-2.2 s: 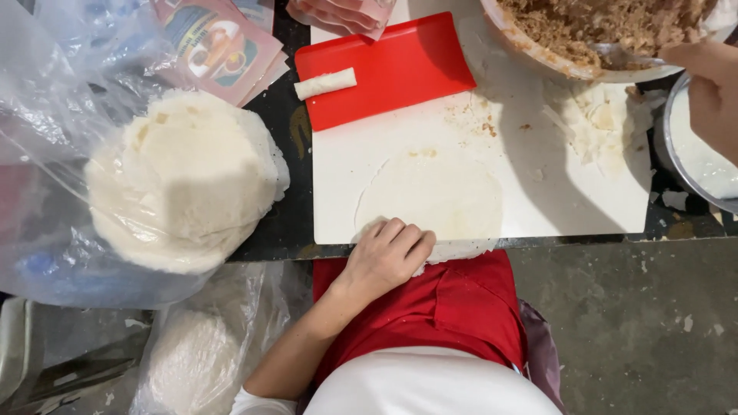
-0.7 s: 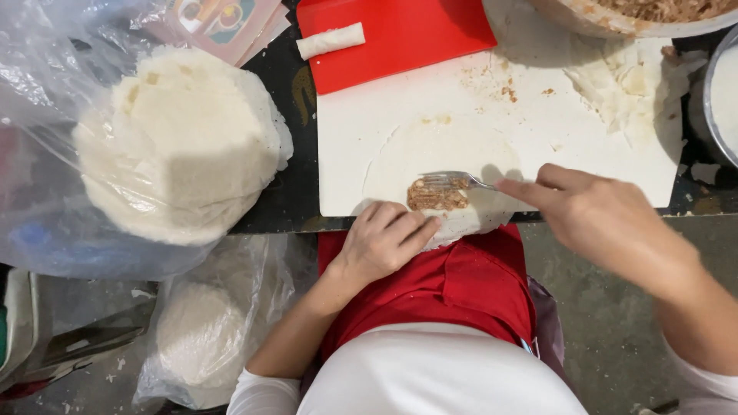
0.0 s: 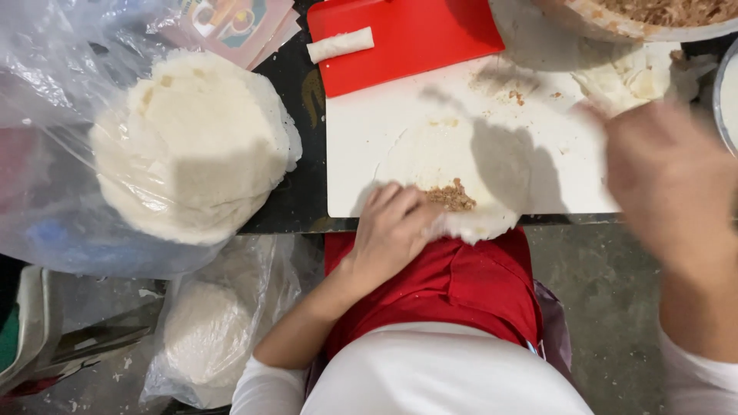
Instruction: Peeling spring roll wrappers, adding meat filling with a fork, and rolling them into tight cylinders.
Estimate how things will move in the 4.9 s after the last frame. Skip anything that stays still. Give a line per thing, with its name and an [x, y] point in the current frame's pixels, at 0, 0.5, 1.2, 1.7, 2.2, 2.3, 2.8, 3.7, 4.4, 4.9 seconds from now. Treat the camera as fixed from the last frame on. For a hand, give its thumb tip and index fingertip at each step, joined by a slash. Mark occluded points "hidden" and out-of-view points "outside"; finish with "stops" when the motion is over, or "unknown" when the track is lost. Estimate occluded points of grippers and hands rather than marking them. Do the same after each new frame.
metal fork: [548, 95] [672, 15] stops
rolled spring roll: [340, 45] [340, 45] [340, 45] [340, 45] [340, 45] [340, 45] [340, 45] [340, 45] [340, 45] [361, 47]
spring roll wrapper: [453, 179] [449, 155] [444, 168] [461, 164] [448, 163] [448, 164] [451, 151] [452, 118] [439, 89] [387, 20]
left hand: [439, 211]/[439, 211] [452, 184]/[444, 154] [391, 202]/[386, 189] [431, 196]/[451, 187] [442, 204]/[436, 160] [444, 201]/[448, 155] [444, 193]/[434, 168] [423, 122]/[433, 114] [385, 98]/[344, 25] [376, 78]/[345, 52]
right hand: [581, 118]/[625, 147] [452, 183]/[453, 153] [444, 202]/[420, 189] [482, 202]/[504, 177] [472, 207]/[461, 178] [468, 206]/[460, 178] [462, 194]/[469, 167] [484, 127]/[470, 112] [479, 95]/[457, 71] [406, 38]/[401, 16]

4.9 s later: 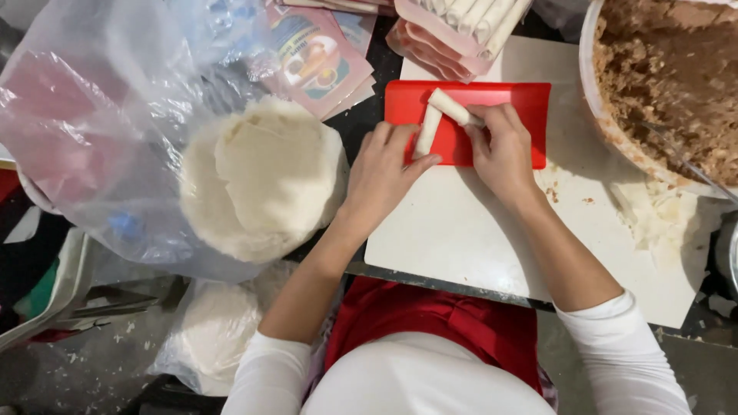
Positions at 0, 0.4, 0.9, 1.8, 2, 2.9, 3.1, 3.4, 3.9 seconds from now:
rolled spring roll: [428, 130] [423, 158] stops
spring roll wrapper: [454, 108] [440, 130] [422, 145] stops
spring roll wrapper: hidden [276, 168] [281, 167] [496, 230] [506, 225] [488, 202] [484, 218] [469, 232] [470, 252]
left hand: [436, 161]/[414, 131] [407, 174]/[400, 148] [259, 159]/[204, 152] [454, 226]/[445, 194] [452, 237]/[453, 215] [493, 251]/[463, 200] [462, 240]/[465, 228] [460, 246]/[463, 236] [460, 238]/[467, 216]
right hand: [468, 127]/[468, 110] [460, 133]/[452, 123] [492, 229]/[481, 210] [533, 220]/[548, 209] [549, 214]/[572, 210] [501, 248]/[496, 234] [513, 235]/[511, 215] [473, 257]/[493, 224] [486, 268]/[487, 241]

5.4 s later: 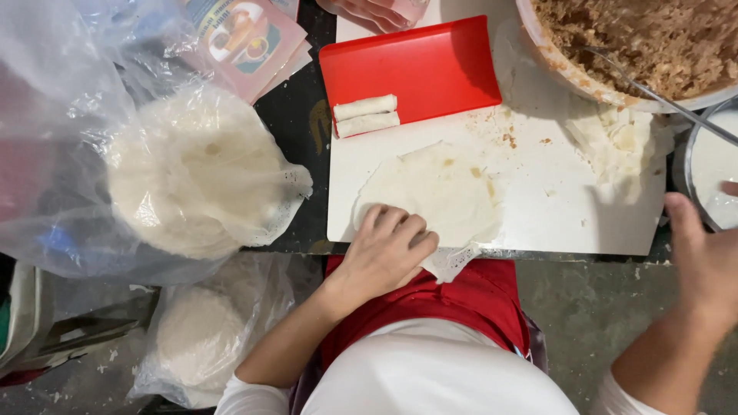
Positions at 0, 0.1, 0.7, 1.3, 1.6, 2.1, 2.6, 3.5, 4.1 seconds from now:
metal fork: [657, 98] [657, 98] [657, 98] [657, 98] [649, 87] [634, 68] [644, 90] [477, 225] [467, 207]
left hand: [418, 238]/[428, 240] [425, 240]/[443, 236] [422, 246]/[433, 247] [420, 254]/[441, 240] [429, 245]/[445, 247] [422, 229]/[429, 241] [416, 228]/[421, 246] [408, 229]/[408, 231] [419, 250]/[429, 251]

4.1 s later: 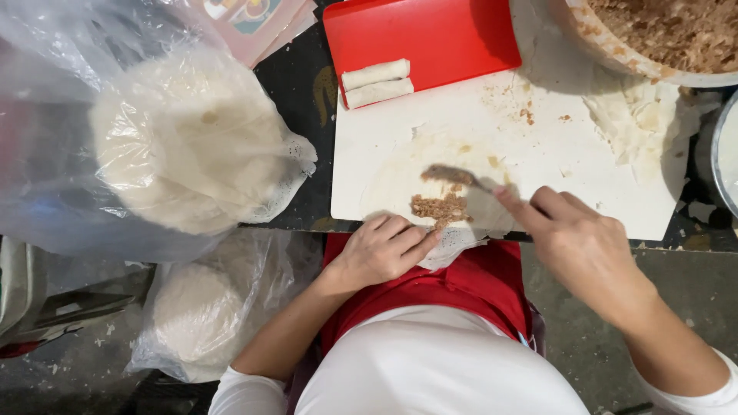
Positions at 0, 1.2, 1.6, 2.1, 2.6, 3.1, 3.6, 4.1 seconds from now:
metal fork: [482, 184] [668, 38] stops
spring roll wrapper: [442, 190] [445, 181] [440, 184] [457, 182] [447, 185] [445, 169] [448, 162] [451, 149]
left hand: [427, 229]/[439, 231] [438, 230]/[438, 204] [397, 229]/[388, 197] [429, 220]/[440, 207] [438, 223]/[439, 196] [442, 187]/[431, 183] [432, 171]/[432, 166] [428, 153]/[434, 147]
right hand: [563, 225]/[503, 192] [449, 228]/[455, 199] [447, 220]/[430, 207] [474, 222]/[474, 209] [466, 231]/[452, 217] [467, 189]/[458, 173] [475, 177]/[466, 167] [485, 163]/[472, 150]

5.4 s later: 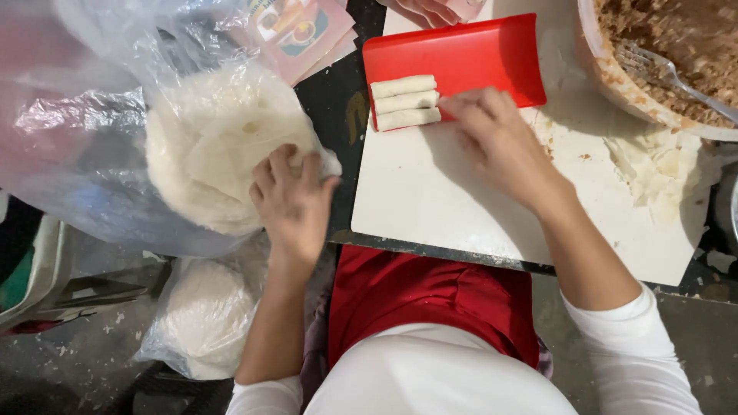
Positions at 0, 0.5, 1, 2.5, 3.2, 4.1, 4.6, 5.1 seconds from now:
metal fork: [686, 90] [686, 90] [686, 90] [686, 90] [703, 96] [618, 164] [496, 239] [577, 182]
spring roll wrapper: [259, 144] [451, 204] [478, 200] [467, 214] [467, 214] [467, 214] [467, 214] [475, 193]
left hand: [334, 174]/[319, 158] [372, 166]/[407, 177] [471, 275]/[479, 220] [449, 238]/[460, 237] [448, 230]/[462, 237] [453, 238]/[459, 243] [435, 238]/[431, 218] [461, 201]/[452, 197]
right hand: [452, 134]/[441, 100] [492, 201]/[500, 202] [694, 240]/[704, 231] [445, 195]/[440, 139] outside [653, 185]/[643, 170] [562, 265]/[523, 235] [646, 234]/[630, 203]

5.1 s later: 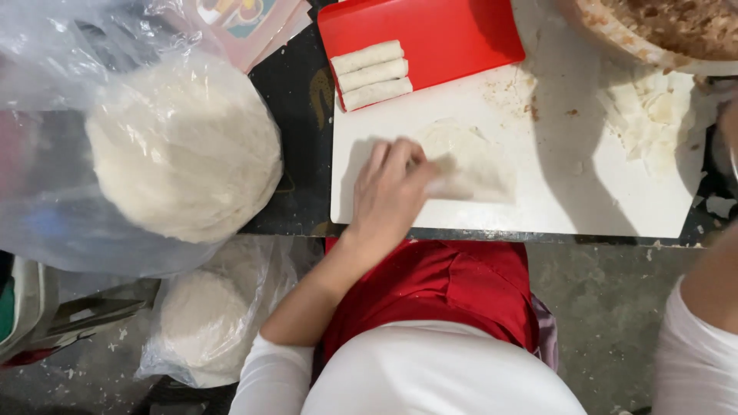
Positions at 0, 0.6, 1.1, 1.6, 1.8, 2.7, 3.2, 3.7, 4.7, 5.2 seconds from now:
metal fork: [555, 143] [676, 26] stops
spring roll wrapper: [455, 167] [451, 176] [448, 172] [456, 170] [457, 173] [443, 162] [447, 148] [444, 131] [353, 46] [343, 49]
large clear plastic bag: [78, 121] [78, 121] [78, 121] [78, 121] [78, 121] [78, 121] [78, 121] [78, 121] [78, 121] [42, 124]
left hand: [441, 178]/[432, 174] [427, 216]/[430, 210] [398, 212]/[400, 200] [426, 210]/[432, 203] [429, 212]/[433, 196] [436, 175]/[434, 162] [422, 160]/[426, 153] [427, 152]/[431, 124] [298, 48]/[288, 24] [183, 113]/[143, 79]
right hand: [640, 190]/[622, 159] [461, 220]/[455, 209] [435, 214]/[417, 202] [486, 216]/[481, 206] [489, 219]/[482, 200] [459, 180]/[453, 167] [473, 166]/[460, 157] [458, 155]/[459, 124] [394, 38]/[365, 29] [323, 70]/[280, 59]

